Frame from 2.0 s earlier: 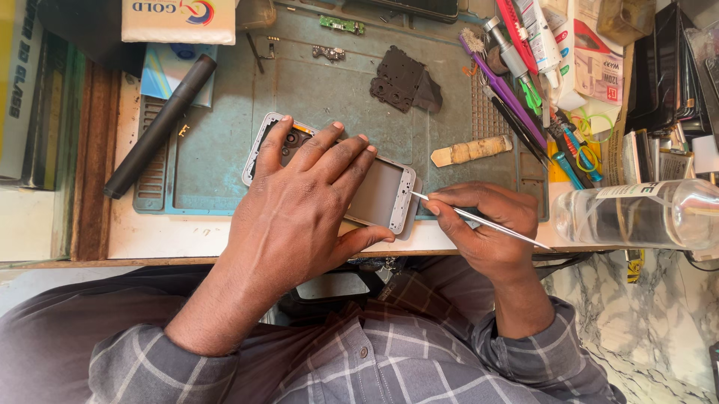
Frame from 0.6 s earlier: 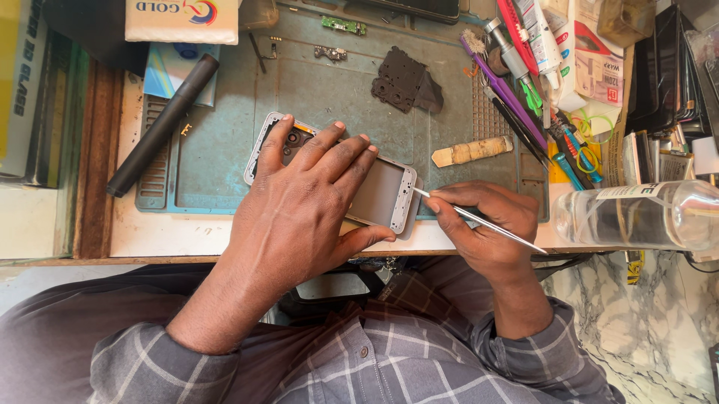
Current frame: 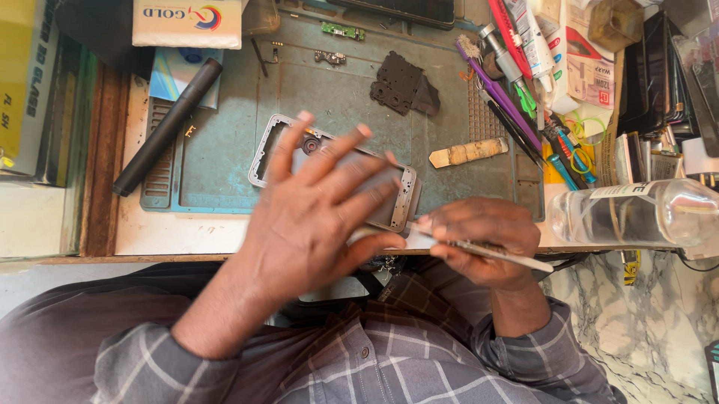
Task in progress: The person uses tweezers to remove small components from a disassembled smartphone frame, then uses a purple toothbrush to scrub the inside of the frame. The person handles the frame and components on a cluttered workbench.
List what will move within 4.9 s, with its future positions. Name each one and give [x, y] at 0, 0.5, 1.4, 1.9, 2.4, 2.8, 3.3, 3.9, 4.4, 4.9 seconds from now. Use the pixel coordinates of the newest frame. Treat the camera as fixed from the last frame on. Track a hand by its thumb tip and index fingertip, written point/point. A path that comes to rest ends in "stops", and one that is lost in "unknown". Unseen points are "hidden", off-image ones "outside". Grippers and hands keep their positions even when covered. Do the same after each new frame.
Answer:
metal tweezers: [481, 249] [525, 203] [490, 155] [488, 151] [490, 145] [477, 138] stops
left hand: [399, 243]/[396, 178] [401, 242]/[381, 236] [398, 232]/[363, 143] stops
right hand: [436, 253]/[439, 232] [504, 203]/[494, 194] [438, 172]/[462, 150] [436, 172]/[460, 150] [442, 165]/[468, 134] [441, 165]/[450, 146] [439, 166]/[444, 153] stops

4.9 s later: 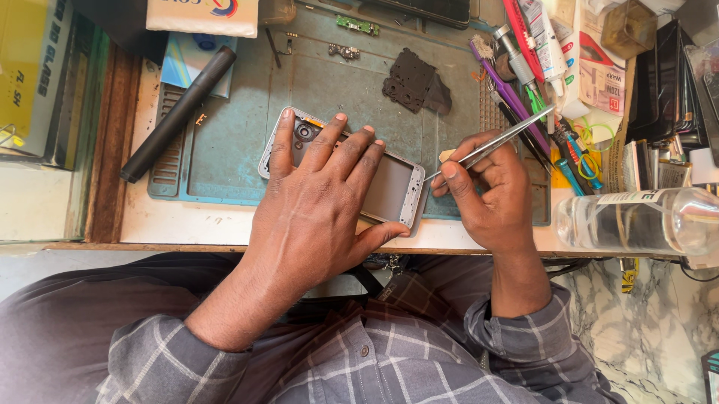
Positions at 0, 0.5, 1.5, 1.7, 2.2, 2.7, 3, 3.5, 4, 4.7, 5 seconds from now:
metal tweezers: [490, 144] [495, 148] [469, 182] [468, 208] [479, 188] [544, 170] [499, 190] [432, 196] [446, 195] [431, 233] [406, 236]
silver phone frame: [342, 172] [340, 172] [343, 169] [342, 169] [342, 169] [350, 166] [351, 164] [355, 169] [366, 160] [349, 164] [345, 170]
left hand: [406, 230]/[371, 140] [406, 229]/[371, 139] [407, 228]/[372, 137] [407, 227]/[373, 137] [410, 230]/[375, 135] [320, 200]/[286, 99] [301, 193]/[266, 108] [296, 188]/[278, 130] [300, 183]/[287, 105] [296, 198]/[285, 90] [296, 197]/[285, 96]
right hand: [447, 168]/[457, 158] [450, 170]/[457, 153] [450, 180]/[442, 186] [447, 204]/[443, 212] [474, 188]/[453, 195] [536, 174]/[504, 170] [463, 185]/[472, 163] [396, 238]/[412, 178] [396, 227]/[420, 181] [394, 224]/[397, 196] [376, 225]/[380, 212]

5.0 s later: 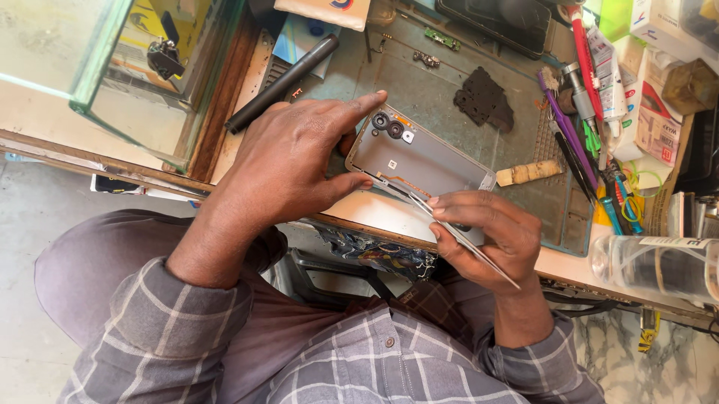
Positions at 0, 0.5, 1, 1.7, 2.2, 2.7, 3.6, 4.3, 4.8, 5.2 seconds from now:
metal tweezers: [461, 238] [453, 236] [454, 235] [455, 235] [457, 235] [454, 237] [473, 239] [485, 261] [504, 191] [490, 194]
left hand: [366, 183]/[382, 88] [368, 182]/[384, 88] [369, 182]/[384, 89] [368, 183]/[384, 88] [370, 182]/[386, 88] [370, 182]/[387, 89] [371, 183]/[387, 86] [412, 227]/[413, 213] [371, 148]/[329, 143] [361, 178]/[347, 137]
right hand: [431, 223]/[440, 211] [428, 225]/[433, 216] [428, 225]/[434, 216] [430, 227]/[435, 215] [430, 225]/[436, 217] [430, 224]/[436, 216] [441, 218]/[454, 213] [436, 245]/[453, 234] [452, 203]/[480, 160] [425, 213]/[464, 162]

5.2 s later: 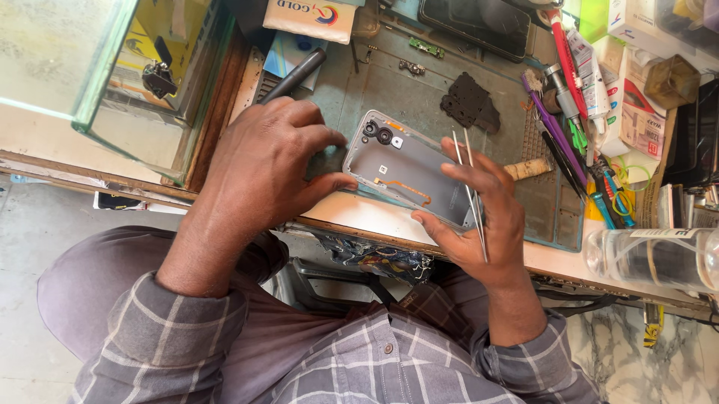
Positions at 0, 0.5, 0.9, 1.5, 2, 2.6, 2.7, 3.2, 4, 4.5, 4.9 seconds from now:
metal tweezers: [473, 195] [485, 205] [483, 204] [507, 224] [540, 200] [540, 201] [540, 200] [538, 201] [607, 116] [550, 132] [501, 163]
silver phone frame: [411, 168] [421, 167] [422, 166] [436, 186] [439, 152] [440, 161] [441, 160] [442, 162] [500, 51] [464, 81] [454, 86]
left hand: [350, 186]/[336, 148] [352, 182]/[356, 144] [354, 173]/[371, 98] [370, 147]/[366, 142] [365, 133]/[363, 158] [363, 136]/[354, 167] [363, 137]/[352, 168] [364, 138]/[349, 173] [376, 158]/[366, 139] [355, 139]/[362, 124] [342, 137]/[351, 119]
right hand: [414, 217]/[446, 167] [422, 213]/[460, 177] [419, 222]/[459, 175] [510, 246]/[489, 194] [523, 193]/[525, 157] [543, 195]/[521, 164] [544, 193]/[520, 163] [541, 189]/[517, 160] [570, 92]/[574, 83] [519, 131]/[525, 117] [461, 202]/[474, 161]

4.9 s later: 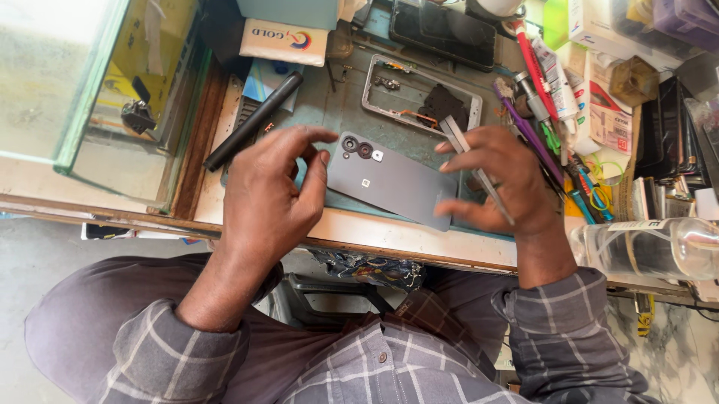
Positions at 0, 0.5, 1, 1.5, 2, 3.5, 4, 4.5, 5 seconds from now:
metal tweezers: [476, 168] [457, 185] [457, 185] [498, 182] [503, 171] [503, 170] [515, 169] [503, 215] [474, 132]
gray phone back cover: [393, 181] [393, 180] [400, 182] [415, 176] [403, 177] [393, 180] stops
left hand: [321, 154]/[329, 137] [303, 147]/[319, 126] [326, 166]/[342, 143] [364, 173]/[366, 158] [337, 150]/[337, 144] [327, 165]/[345, 160] [386, 212]/[382, 184] [381, 220]/[376, 200] [387, 224]/[383, 209]
right hand: [442, 208]/[451, 168] [426, 234]/[432, 190] [430, 241]/[429, 187] [454, 182]/[459, 169] [468, 159]/[467, 149] [476, 158]/[468, 142] [481, 162]/[475, 143] [471, 205]/[460, 190] [429, 133]/[423, 111]

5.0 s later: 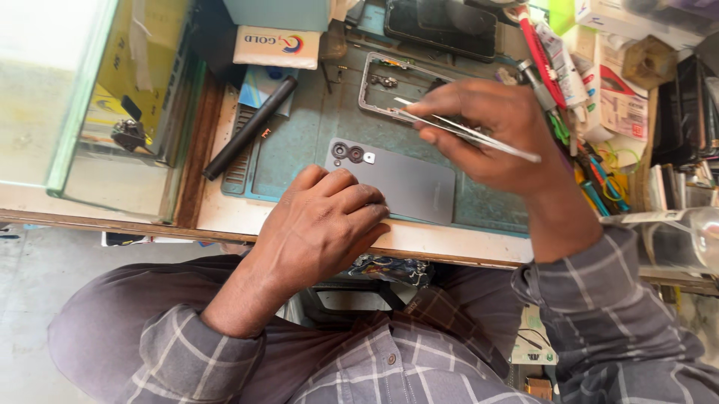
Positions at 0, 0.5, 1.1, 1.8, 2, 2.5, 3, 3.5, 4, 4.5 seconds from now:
metal tweezers: [470, 132] [437, 157] stops
right hand: [424, 135]/[416, 114] [399, 170]/[399, 156] [392, 174]/[391, 164] [395, 171]/[396, 165] stops

